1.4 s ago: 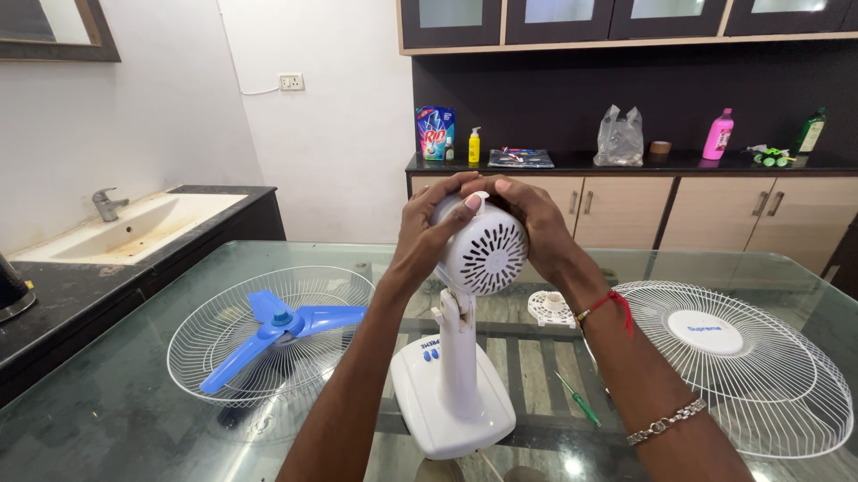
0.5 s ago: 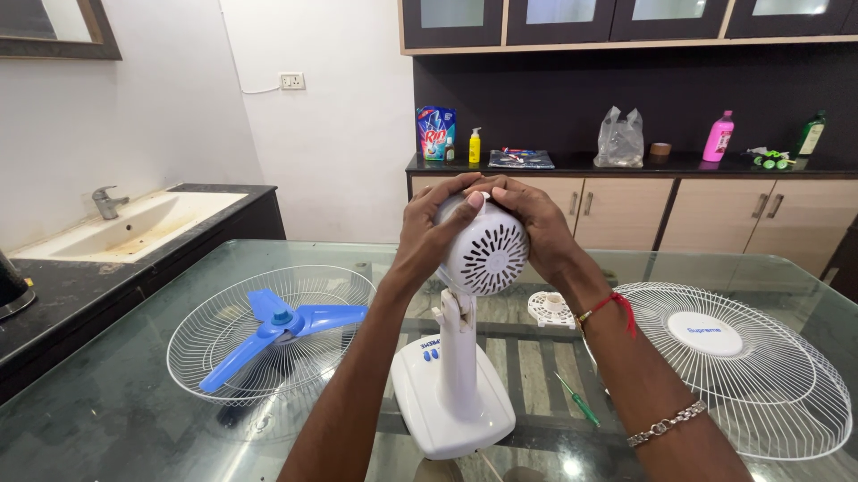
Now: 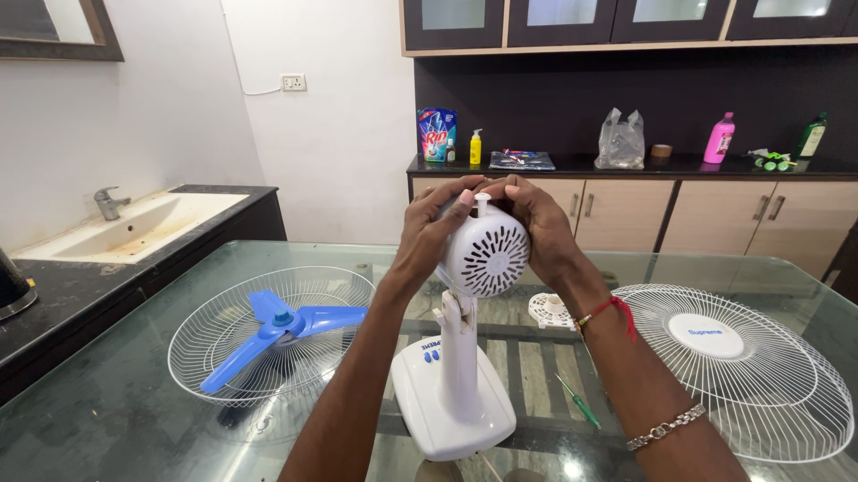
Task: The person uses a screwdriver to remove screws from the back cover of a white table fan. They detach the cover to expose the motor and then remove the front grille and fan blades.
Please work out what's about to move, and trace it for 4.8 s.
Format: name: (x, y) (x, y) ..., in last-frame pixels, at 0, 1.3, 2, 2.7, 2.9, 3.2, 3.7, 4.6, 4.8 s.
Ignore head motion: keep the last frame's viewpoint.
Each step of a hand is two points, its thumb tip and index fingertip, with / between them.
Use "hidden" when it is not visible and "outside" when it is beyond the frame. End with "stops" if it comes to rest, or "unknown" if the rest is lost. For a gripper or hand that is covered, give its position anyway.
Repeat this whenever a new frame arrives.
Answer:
white oscillation knob: (483, 202) (479, 201) (477, 198) (477, 197) (480, 198) (478, 200) (477, 201) (462, 202) (463, 202)
left hand: (469, 197)/(477, 182) (472, 195)/(479, 184) (486, 204)/(478, 186) (485, 202)/(478, 186) (479, 196)/(481, 183) (466, 191)/(481, 182) (480, 199)/(479, 184) (425, 183)/(454, 157) (426, 182)/(446, 156)
right hand: (513, 182)/(486, 193) (517, 178)/(482, 198) (523, 168)/(470, 198) (528, 166)/(468, 196) (532, 166)/(482, 197) (533, 164)/(483, 188) (529, 171)/(484, 204) (466, 200)/(457, 196) (469, 198)/(459, 190)

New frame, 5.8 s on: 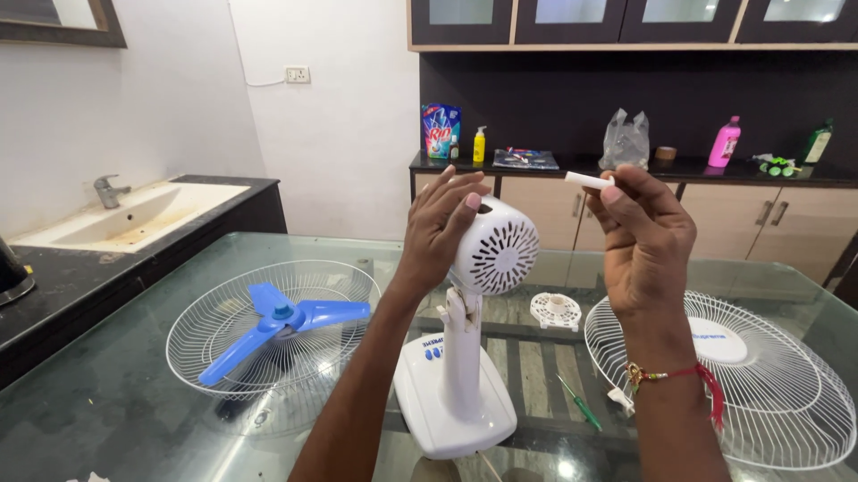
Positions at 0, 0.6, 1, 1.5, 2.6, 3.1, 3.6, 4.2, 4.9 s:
white oscillation knob: (589, 181) (623, 242) (617, 287) (596, 342) (586, 351) hidden hidden hidden hidden
white vented motor cover: (493, 246) (492, 241) (493, 233) (492, 242) (494, 241) (491, 240) (490, 240) (484, 234) (471, 233)
left hand: (472, 199)/(485, 194) (466, 195)/(481, 184) (464, 199)/(478, 182) (456, 208)/(475, 193) (452, 211)/(471, 192) (450, 210)/(470, 192) (449, 210)/(470, 193) (440, 207)/(460, 187) (400, 214)/(420, 204)
right hand: (613, 189)/(624, 170) (652, 239)/(643, 227) (631, 277)/(627, 271) (598, 329)/(593, 326) (583, 355)/(582, 344) (568, 300)/(572, 294) (550, 257)/(563, 237) (462, 280)/(519, 201) (454, 285)/(505, 203)

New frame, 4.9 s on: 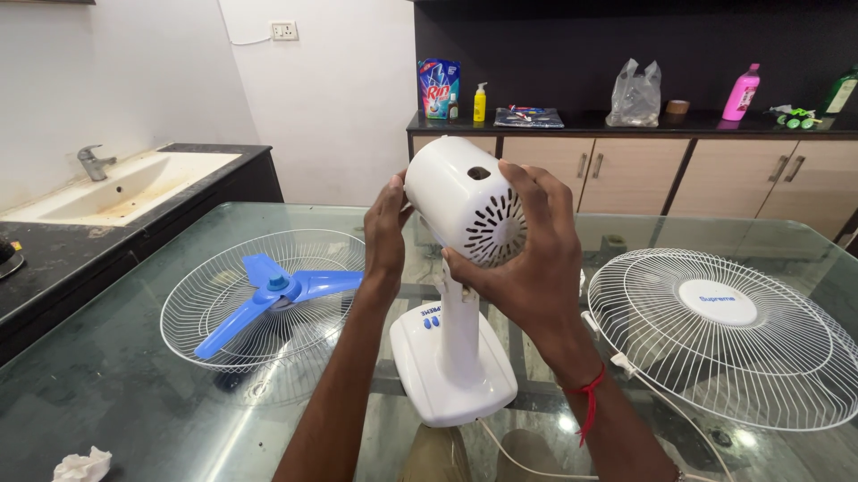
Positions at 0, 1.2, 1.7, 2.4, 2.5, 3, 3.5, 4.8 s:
white vented motor cover: (468, 201) (677, 226) (680, 225) (595, 231) (582, 239) (542, 262) (525, 277) (556, 269)
left hand: (391, 180)/(413, 169) (394, 194)/(420, 183) (396, 188)/(412, 182) (404, 225)/(415, 223) (404, 226)/(414, 221) (402, 232)/(412, 231) (397, 234)/(407, 232) (409, 240)/(419, 242)
right hand: (450, 258)/(507, 166) (716, 272)/(749, 183) (743, 248)/(740, 220) (610, 231)/(646, 201) (589, 235)/(626, 202) (533, 261)/(564, 226) (516, 268)/(546, 239) (548, 265)/(584, 236)

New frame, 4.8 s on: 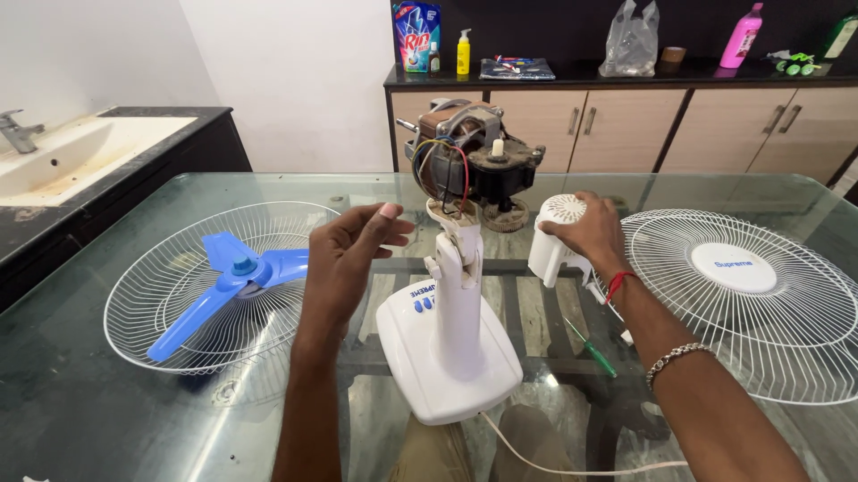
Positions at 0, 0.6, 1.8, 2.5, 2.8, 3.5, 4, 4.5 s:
white table fan stand with motor: (457, 308) (457, 308) (454, 306) (454, 313) (455, 314) (482, 309) (491, 305) (489, 304)
left hand: (388, 210)/(400, 212) (396, 213)/(406, 218) (422, 260)/(422, 208) (448, 310)/(457, 272) (451, 307)/(455, 276) (494, 290)/(474, 259) (502, 287)/(479, 246) (487, 293)/(489, 258)
right hand: (542, 230)/(580, 197) (559, 200)/(597, 174) (478, 279)/(512, 216) (439, 287)/(458, 234) (444, 291)/(458, 244) (493, 276)/(486, 225) (491, 273)/(502, 206) (463, 253)/(509, 206)

